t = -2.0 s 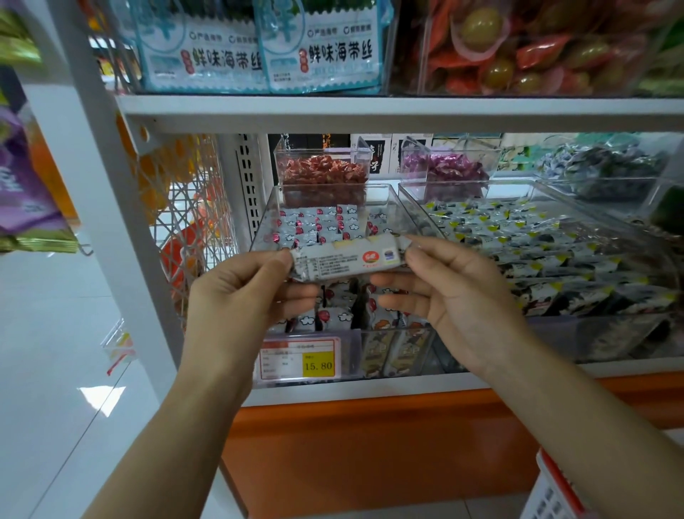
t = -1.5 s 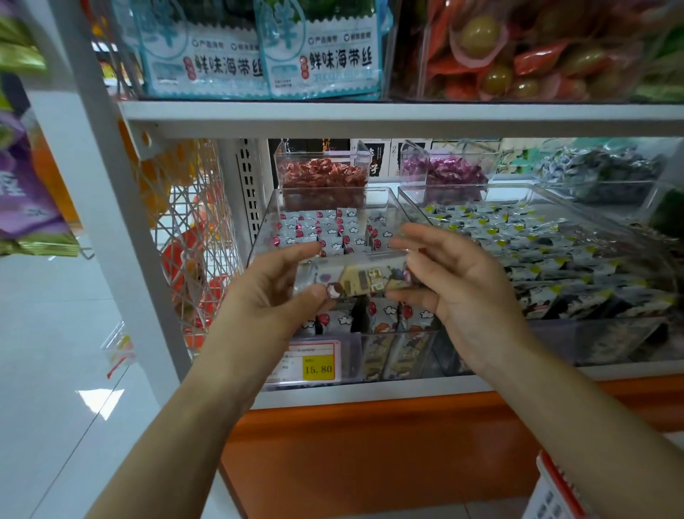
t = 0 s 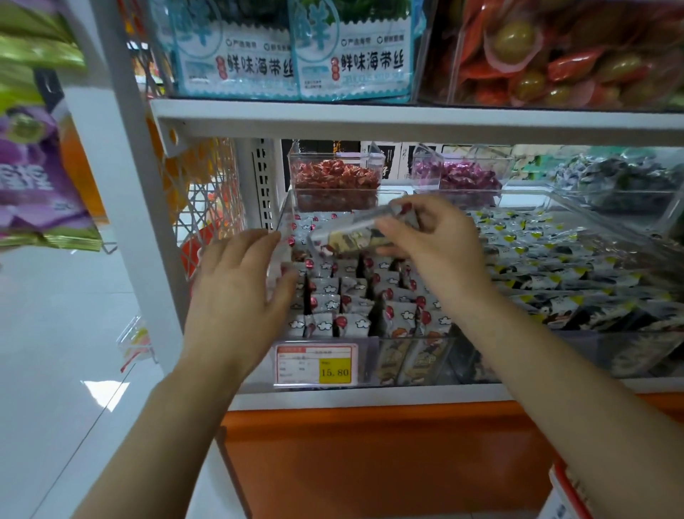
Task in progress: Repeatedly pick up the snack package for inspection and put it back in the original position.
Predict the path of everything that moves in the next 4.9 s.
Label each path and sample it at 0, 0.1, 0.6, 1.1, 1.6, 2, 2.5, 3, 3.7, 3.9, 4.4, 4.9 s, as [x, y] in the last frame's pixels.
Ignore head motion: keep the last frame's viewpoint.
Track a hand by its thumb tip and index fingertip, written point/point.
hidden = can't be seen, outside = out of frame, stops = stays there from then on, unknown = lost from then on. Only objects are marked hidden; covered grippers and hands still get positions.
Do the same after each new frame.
white and yellow cartoon snack bar: [359, 232] [337, 220] [298, 261] hidden hidden hidden hidden hidden hidden hidden hidden hidden
white and yellow cartoon snack bar: hidden hidden hidden [298, 244] [363, 236] [383, 272] [370, 268] [357, 272] [375, 268] [371, 270] [377, 277] [385, 286]
left hand: [290, 263]/[274, 225] [306, 279]/[270, 226] [314, 286]/[271, 227] [317, 287]/[271, 224] [310, 255]/[296, 217] [333, 264]/[351, 269] [315, 261]/[326, 267] [302, 263]/[312, 263] [323, 259]/[347, 277] [307, 260]/[336, 276] [332, 273]/[332, 245] [357, 299]/[357, 243]
right hand: [381, 223]/[385, 210] [350, 206]/[357, 199] [293, 249]/[307, 263] [296, 228]/[294, 230] [410, 213]/[408, 217] [432, 248]/[425, 254] [430, 259]/[429, 260] [415, 263]/[404, 241] [445, 250]/[412, 258] [431, 251]/[408, 259] [428, 269]/[418, 259] [411, 269]/[405, 262]

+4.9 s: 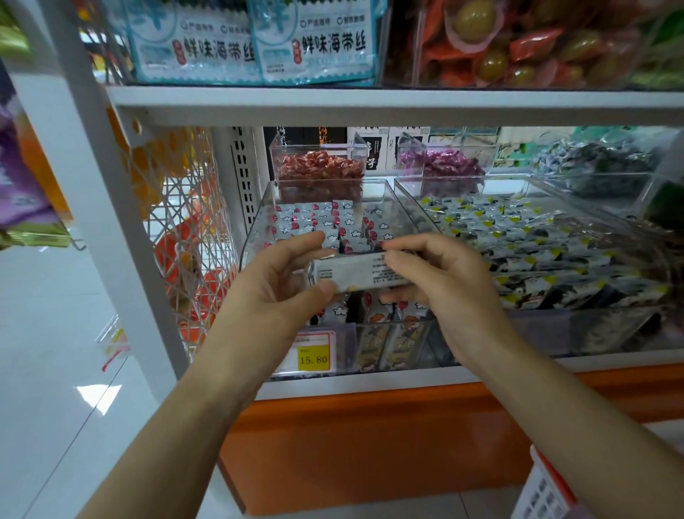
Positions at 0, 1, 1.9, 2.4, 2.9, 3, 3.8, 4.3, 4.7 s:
white and yellow cartoon snack bar: [358, 272] [327, 202] hidden hidden hidden hidden hidden hidden hidden
white and yellow cartoon snack bar: hidden hidden [278, 226] [280, 190] [362, 249] [363, 251] [356, 257] [358, 248] [350, 246]
left hand: [330, 286]/[329, 231] [289, 260]/[252, 211] [303, 281]/[255, 211] [297, 273]/[248, 211] [303, 243]/[322, 241] [298, 243]/[321, 251] [307, 254]/[314, 250] [303, 247]/[306, 248] [291, 241]/[293, 247]
right hand: [384, 254]/[378, 247] [346, 190]/[351, 183] [283, 214]/[283, 215] [317, 156]/[315, 157] [415, 231]/[409, 236] [414, 227]/[411, 236] [394, 250]/[391, 238] [403, 236]/[400, 241] [409, 243]/[400, 241]

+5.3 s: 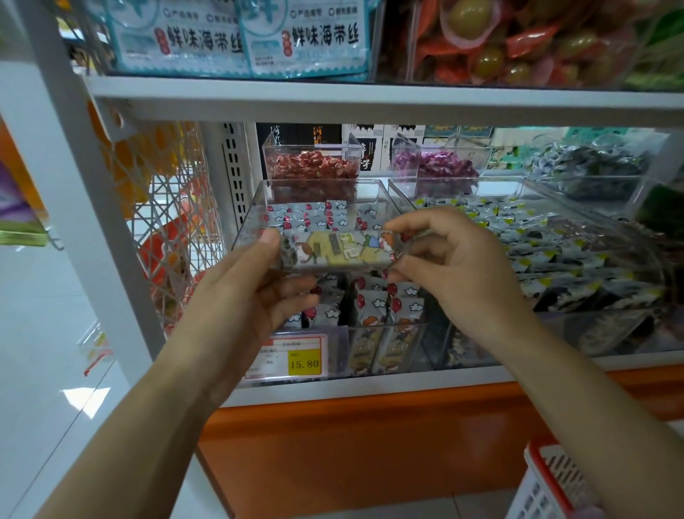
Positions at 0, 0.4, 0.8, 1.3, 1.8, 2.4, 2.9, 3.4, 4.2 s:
white and yellow cartoon snack bar: [340, 248] [348, 270] [357, 278] [344, 263] [278, 194] [259, 215] hidden hidden hidden
white and yellow cartoon snack bar: hidden hidden hidden hidden hidden hidden [280, 192] [344, 221] [345, 248]
left hand: [277, 236]/[305, 250] [311, 277]/[323, 242] [338, 292]/[337, 230] [294, 248]/[298, 220] [287, 257]/[238, 205] [289, 264]/[244, 202] [291, 267]/[244, 201] [294, 236]/[279, 193] [282, 240]/[299, 243]
right hand: [390, 259]/[383, 225] [380, 251]/[366, 236] [386, 246]/[385, 264] [366, 263]/[360, 225] [289, 176]/[292, 166] [277, 193]/[280, 207] [286, 155]/[287, 161] [391, 205]/[387, 208] [409, 229]/[392, 222]

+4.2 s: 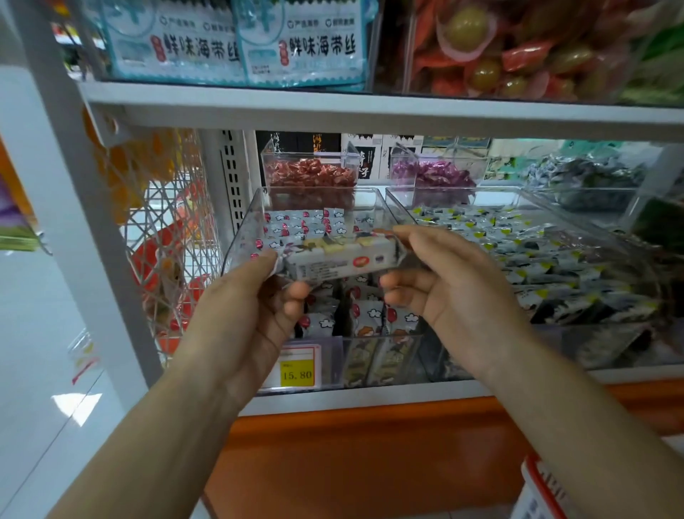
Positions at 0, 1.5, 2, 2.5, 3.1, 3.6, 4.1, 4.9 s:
white and yellow cartoon snack bar: [340, 257] [352, 254] [369, 281] [374, 276] [378, 213] [373, 202] [314, 188] [275, 227]
left hand: [276, 249]/[293, 252] [311, 264]/[310, 225] [345, 290]/[342, 222] [343, 285]/[365, 239] [320, 236]/[306, 210] [337, 221]/[303, 229] [327, 237]/[313, 231] [274, 247]/[258, 208]
right hand: [404, 239]/[388, 232] [395, 255]/[392, 218] [388, 253]/[386, 273] [393, 251]/[382, 260] [391, 203]/[398, 198] [386, 188]/[395, 186] [324, 175]/[333, 170] [281, 213]/[266, 218]

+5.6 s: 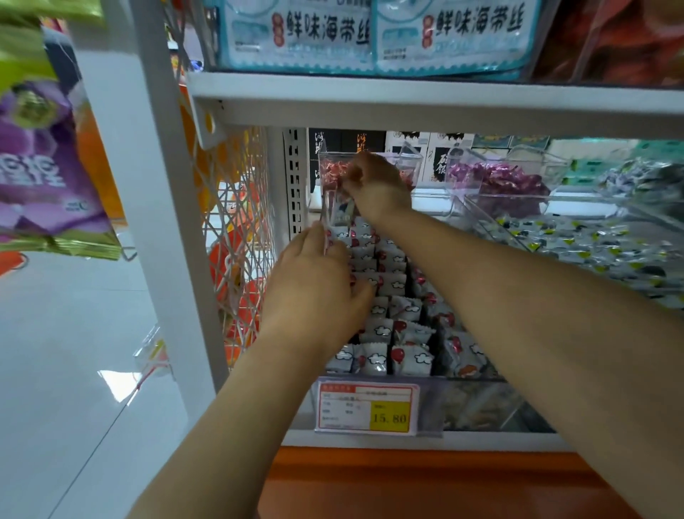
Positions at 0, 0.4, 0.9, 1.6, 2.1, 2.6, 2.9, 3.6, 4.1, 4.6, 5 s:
white and yellow cartoon snack bar: [341, 210] [426, 223] [491, 282] [473, 284] [492, 292] [491, 289] [488, 287] [507, 323] [477, 308] [468, 199] [431, 192]
left hand: [366, 268]/[343, 227] [359, 253]/[344, 211] [419, 275]/[431, 296] [396, 265]/[415, 273] [422, 274]/[447, 292] [417, 283]/[432, 258] [423, 306]/[447, 283] [484, 331]/[476, 266] [415, 286]/[434, 299] [418, 237]/[390, 224] [403, 225]/[359, 223]
right hand: [346, 179]/[349, 183] [477, 199]/[483, 199] [570, 266]/[567, 279] [577, 285]/[534, 257] [584, 273]/[552, 288] [562, 277]/[559, 272] [553, 285]/[554, 236] [536, 284]/[535, 296] [531, 304]/[503, 272] [476, 185]/[483, 182] [423, 181]/[446, 184]

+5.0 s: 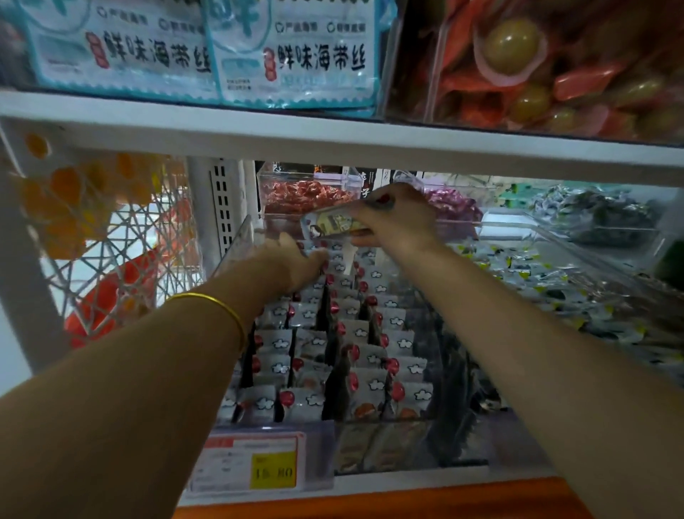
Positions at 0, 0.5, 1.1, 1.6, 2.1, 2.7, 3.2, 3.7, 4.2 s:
white and yellow cartoon snack bar: [342, 219] [270, 234] hidden hidden hidden hidden hidden hidden hidden
white and yellow cartoon snack bar: hidden hidden hidden [256, 391] [328, 316] [362, 334] [345, 343] [354, 359] [364, 393]
left hand: [327, 249]/[288, 247] [312, 277]/[281, 258] [260, 329]/[251, 268] [232, 376]/[225, 286] [285, 366]/[289, 288] [276, 330]/[328, 341] [264, 337]/[299, 311] [288, 367]/[305, 298] [327, 370]/[333, 368]
right hand: [334, 208]/[356, 211] [267, 215]/[280, 202] [299, 258]/[285, 250] [239, 388]/[254, 388] [379, 277]/[382, 291] [437, 301]/[419, 320] [424, 310]/[426, 328] [392, 336]/[371, 325] [390, 334]/[380, 358]

